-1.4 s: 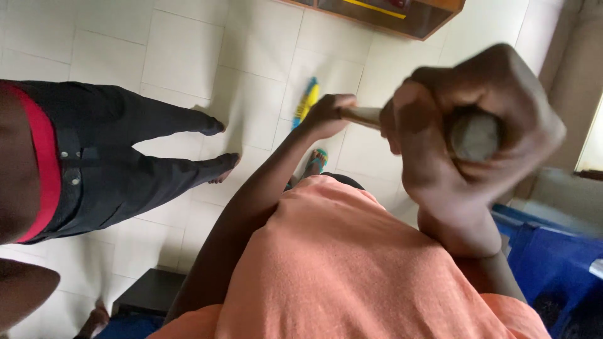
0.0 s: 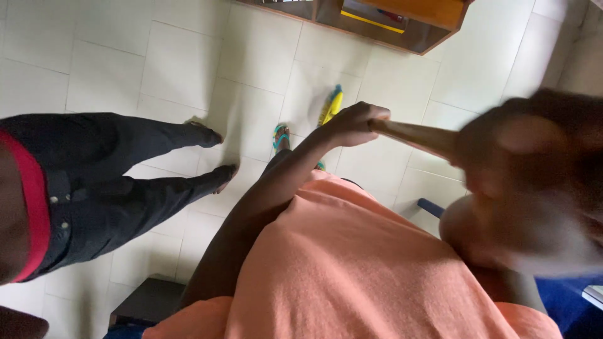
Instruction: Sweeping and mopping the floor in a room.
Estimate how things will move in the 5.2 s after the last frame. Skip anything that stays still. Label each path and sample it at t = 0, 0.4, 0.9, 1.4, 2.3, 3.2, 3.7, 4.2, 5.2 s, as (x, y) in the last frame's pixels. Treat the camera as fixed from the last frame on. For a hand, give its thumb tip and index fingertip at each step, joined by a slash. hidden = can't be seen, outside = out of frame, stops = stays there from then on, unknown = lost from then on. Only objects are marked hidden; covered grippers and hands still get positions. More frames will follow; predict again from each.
broom with wooden handle and yellow-blue head: (384, 127) (333, 79) (289, 51) (332, 43) (345, 29) (332, 37) (350, 35) outside outside
left hand: (375, 132)/(378, 128) (332, 94)/(332, 90) (295, 67)/(297, 70) (343, 77)/(343, 74) (365, 74)/(363, 66) (344, 73)/(347, 66) (367, 77)/(365, 73) (343, 42)/(339, 41) (396, 46)/(398, 46)
right hand: (470, 91)/(468, 127) (423, 5)/(431, 30) outside outside outside outside outside outside outside

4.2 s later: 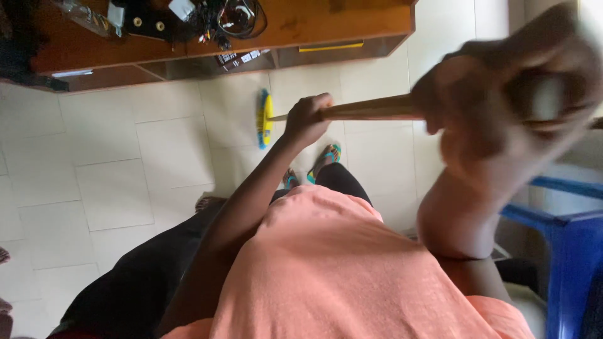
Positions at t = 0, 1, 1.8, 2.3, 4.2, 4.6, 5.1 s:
broom with wooden handle and yellow-blue head: (335, 112) (414, 81) (422, 70) (472, 61) (503, 46) (492, 60) (417, 90)
left hand: (335, 112)/(330, 111) (384, 96)/(385, 95) (388, 86)/(391, 86) (437, 90)/(437, 79) (445, 92)/(453, 95) (441, 80)/(441, 76) (408, 98)/(408, 98)
right hand: (465, 56)/(481, 78) outside outside outside outside outside (472, 5)/(446, 45)

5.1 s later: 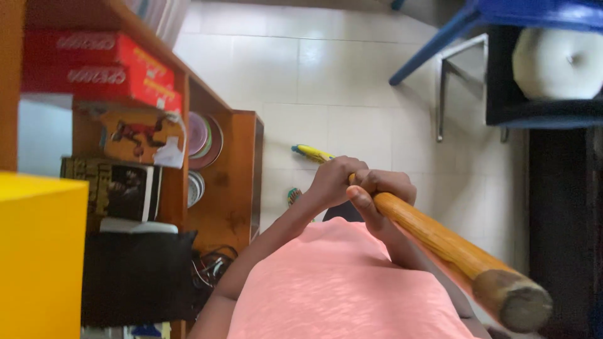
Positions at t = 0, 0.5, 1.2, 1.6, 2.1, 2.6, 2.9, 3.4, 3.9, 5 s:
broom with wooden handle and yellow-blue head: (383, 202) (419, 216) (482, 240) (500, 263) (479, 260) (433, 232) (421, 226) (435, 230) (437, 231) (416, 240)
left hand: (366, 182)/(363, 179) (399, 206)/(395, 202) (455, 228)/(452, 220) (478, 255)/(480, 248) (456, 244)/(459, 242) (421, 224)/(421, 219) (409, 219)/(413, 215) (421, 230)/(426, 228) (424, 234)/(429, 231) (404, 232)/(408, 227)
right hand: (351, 188)/(372, 203) (405, 201)/(413, 217) (500, 224)/(490, 238) (525, 245)/(509, 261) (513, 236)/(501, 258) (462, 206)/(455, 225) (448, 202)/(443, 222) (453, 209)/(447, 227) (452, 212)/(446, 228) (432, 225)/(428, 239)

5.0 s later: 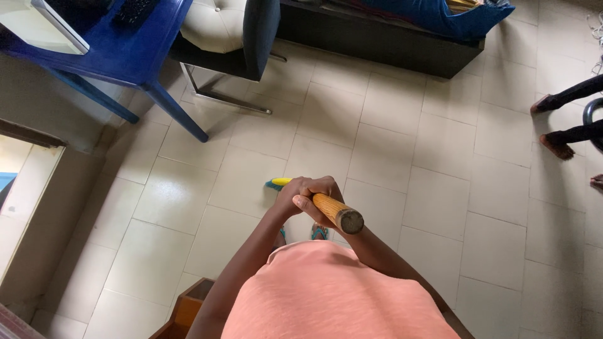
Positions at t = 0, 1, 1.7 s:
broom with wooden handle and yellow-blue head: (319, 200) (318, 187) (317, 187)
left hand: (318, 197)/(316, 191) (324, 188)/(321, 183) (323, 188)/(323, 181)
right hand: (297, 200)/(310, 204) (294, 185)/(309, 191) (294, 185)/(309, 190)

